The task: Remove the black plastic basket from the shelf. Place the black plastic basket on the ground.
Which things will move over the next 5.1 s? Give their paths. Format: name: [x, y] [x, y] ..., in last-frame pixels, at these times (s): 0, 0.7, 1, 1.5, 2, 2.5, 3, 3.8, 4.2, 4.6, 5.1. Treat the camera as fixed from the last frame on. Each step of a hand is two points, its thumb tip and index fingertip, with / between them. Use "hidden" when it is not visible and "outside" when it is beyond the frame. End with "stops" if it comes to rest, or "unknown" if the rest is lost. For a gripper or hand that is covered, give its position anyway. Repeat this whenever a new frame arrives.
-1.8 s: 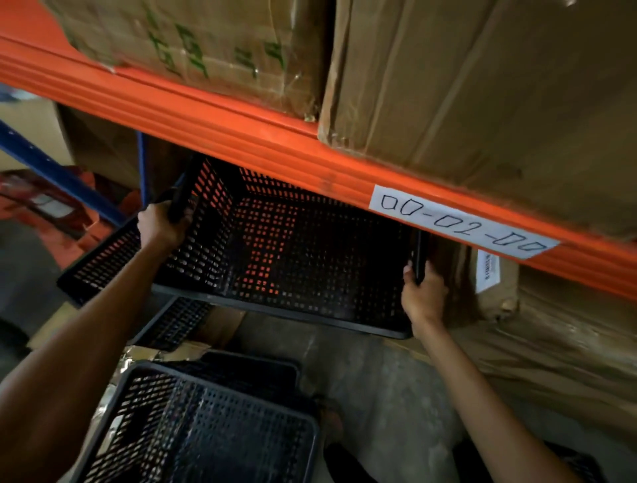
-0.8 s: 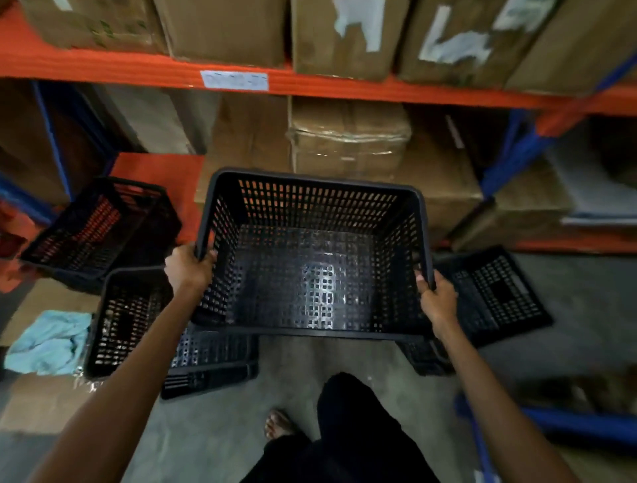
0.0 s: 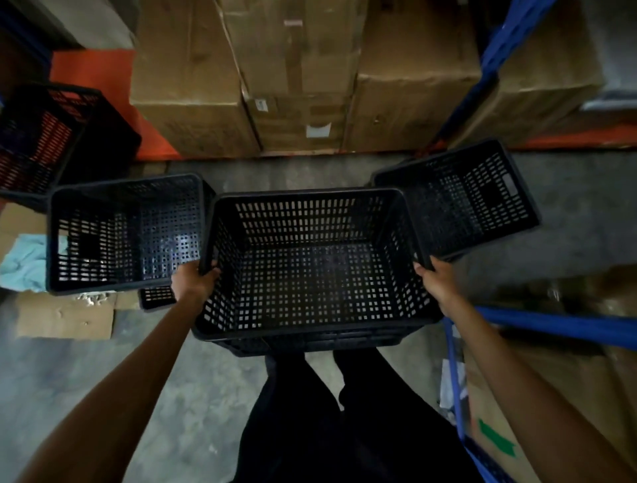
black plastic basket: [314, 269] [314, 281] [308, 256] [298, 232] [296, 230] [296, 230] [296, 230] [296, 230] [296, 230] hidden hidden
black plastic basket: [458, 199] [458, 199] [458, 199] [458, 199] [458, 199] [458, 199] [458, 199] [406, 231] [375, 243] [325, 256] [314, 246]
left hand: [218, 266]/[210, 269] [251, 287]/[247, 284] [248, 260]/[244, 262] [246, 243]/[234, 242] [266, 253]/[249, 239] [319, 290]/[309, 280] [389, 216]/[385, 218] [384, 221]/[375, 227] [327, 205]/[315, 217] [236, 226]/[232, 233] [219, 219]/[217, 219]
right hand: [417, 264]/[415, 260] [380, 285]/[380, 281] [367, 263]/[372, 259] [352, 239]/[360, 238] [348, 252]/[357, 241] [376, 276]/[388, 262] [492, 207]/[497, 195] [521, 187]/[526, 187] [501, 195]/[506, 195] [404, 214]/[417, 214] [360, 211]/[372, 214]

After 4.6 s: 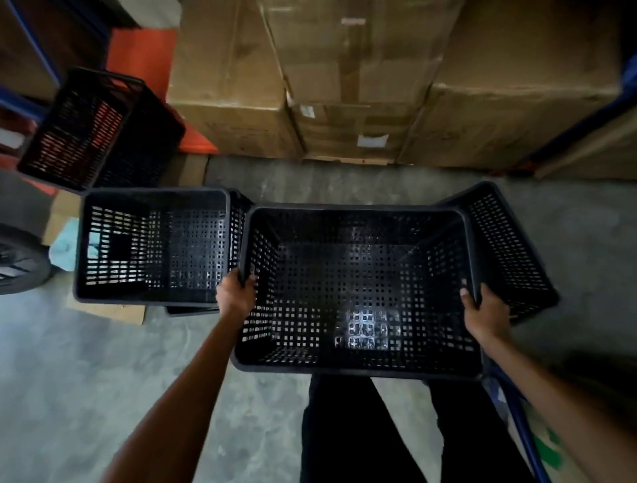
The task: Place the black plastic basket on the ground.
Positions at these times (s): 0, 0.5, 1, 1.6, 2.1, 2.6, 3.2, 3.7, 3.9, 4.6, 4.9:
black plastic basket: [358, 291] [348, 270] [342, 271] [342, 263] [344, 258] [339, 253] [343, 255] [340, 254] [332, 252] [330, 264] [331, 269]
left hand: [252, 275]/[248, 281] [243, 248]/[241, 246] [246, 243]/[245, 239] [247, 240]/[243, 234] [247, 244]/[239, 233] [245, 239]/[242, 236] [249, 244]/[244, 237] [246, 243]/[242, 236] [246, 242]/[239, 233] [245, 247]/[239, 241] [245, 251]/[240, 246]
right hand: [465, 290]/[483, 288] [406, 262]/[421, 266] [403, 261]/[415, 260] [403, 259]/[412, 257] [405, 262]/[417, 260] [401, 260]/[409, 253] [407, 261]/[426, 256] [406, 263]/[423, 256] [405, 264]/[422, 254] [403, 277]/[413, 274] [403, 282]/[411, 280]

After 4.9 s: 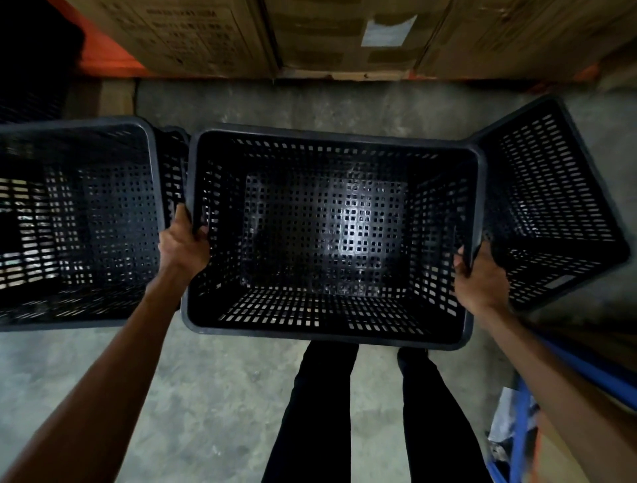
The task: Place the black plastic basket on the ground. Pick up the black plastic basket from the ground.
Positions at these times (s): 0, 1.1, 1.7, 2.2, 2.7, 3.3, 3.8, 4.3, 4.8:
black plastic basket: [332, 236] [329, 219] [334, 225] [340, 225] [312, 237] stops
black plastic basket: [539, 207] [539, 207] [539, 207] [539, 207] [539, 207] [539, 207] [528, 205] outside outside
left hand: [202, 227]/[192, 219] [201, 219]/[178, 200] [205, 227]/[182, 191] [208, 241]/[191, 192] [230, 246]/[201, 190] [545, 160]/[577, 103] [474, 149]/[464, 135] [595, 108]/[568, 107] outside
right hand: [461, 257]/[471, 251] [463, 235]/[477, 231] [462, 240]/[480, 230] [457, 228]/[480, 192] [445, 229]/[473, 193] [582, 298]/[609, 290] [553, 285]/[553, 295] outside outside

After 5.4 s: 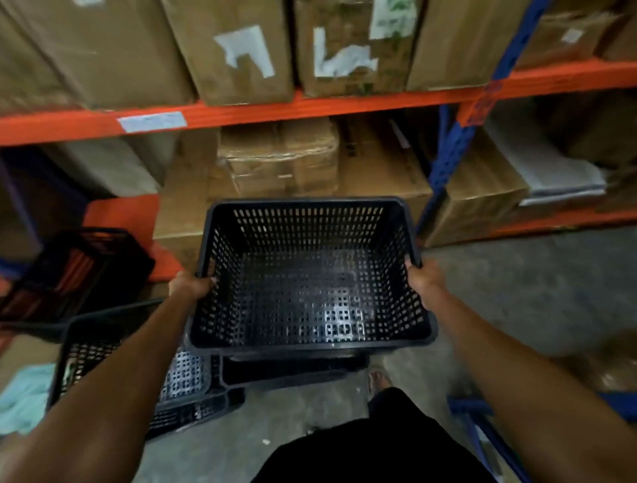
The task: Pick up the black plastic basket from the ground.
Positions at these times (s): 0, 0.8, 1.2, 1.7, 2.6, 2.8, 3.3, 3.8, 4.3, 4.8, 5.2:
black plastic basket: [312, 279] [298, 327] [290, 322] [286, 324] [285, 307] [283, 310] [284, 312] [286, 309] [282, 315] [289, 314] [291, 312]
left hand: [216, 281]/[199, 280] [204, 327]/[198, 330] [198, 322]/[193, 325] [198, 319]/[191, 328] [200, 311]/[191, 318] [198, 315]/[189, 323] [201, 314]/[193, 323] [202, 313]/[189, 316] [198, 317]/[189, 317] [217, 322]/[199, 292] [214, 320]/[200, 287]
right hand: [408, 258]/[410, 269] [384, 298]/[386, 305] [374, 294]/[376, 300] [368, 300]/[374, 304] [367, 288]/[373, 293] [366, 290]/[371, 295] [367, 288]/[374, 292] [367, 286]/[373, 287] [362, 299]/[366, 271] [360, 302]/[364, 276] [357, 297]/[359, 280]

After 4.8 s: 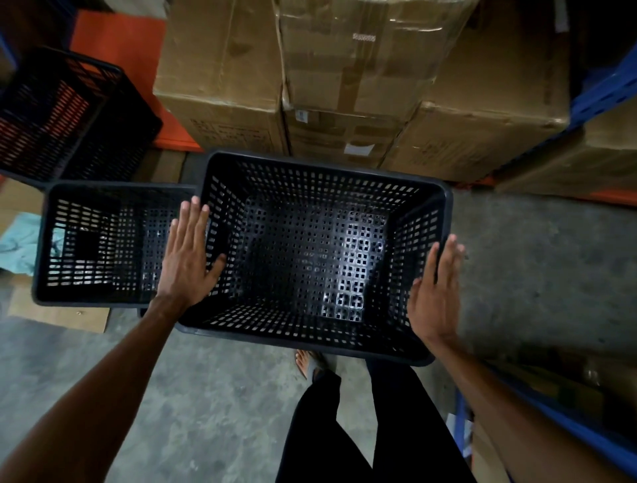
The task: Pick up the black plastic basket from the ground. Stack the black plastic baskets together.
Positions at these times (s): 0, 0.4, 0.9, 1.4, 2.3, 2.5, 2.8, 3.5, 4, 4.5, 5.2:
black plastic basket: [114, 244] [114, 244] [114, 244] [114, 244] [114, 244] [114, 244] [114, 244] [94, 248] outside outside [298, 268]
left hand: [224, 253]/[202, 208] [221, 248]/[206, 201] [224, 267]/[211, 213] [221, 322]/[208, 273] [73, 428]/[63, 396] [62, 359]/[48, 332] [46, 275]/[11, 249] [3, 250]/outside outside outside [61, 184]/[35, 91]
right hand: [422, 279]/[443, 246] [419, 270]/[430, 246] [406, 278]/[420, 260] [390, 347]/[400, 306] [176, 440]/[170, 404] [143, 363]/[150, 336] [175, 259]/[190, 243] [183, 242]/[193, 242] outside [240, 49]/outside [558, 259]/[612, 193]

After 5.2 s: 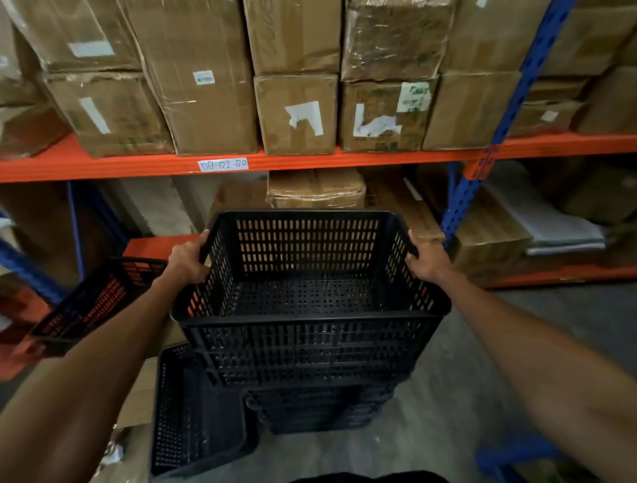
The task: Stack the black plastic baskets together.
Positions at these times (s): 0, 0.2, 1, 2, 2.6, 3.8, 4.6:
black plastic basket: [312, 289] [315, 290] [320, 286] [323, 282] [322, 283] [320, 278] [322, 277]
left hand: [210, 265]/[206, 235] [218, 263]/[214, 235] [221, 264]/[213, 232] [225, 268]/[216, 235] [221, 269]/[216, 235] [231, 286]/[217, 242] [222, 261]/[207, 235]
right hand: [409, 252]/[414, 228] [412, 253]/[417, 229] [414, 249]/[417, 224] [418, 250]/[420, 228] [416, 254]/[419, 231] [396, 271]/[415, 231] [343, 263]/[360, 240]

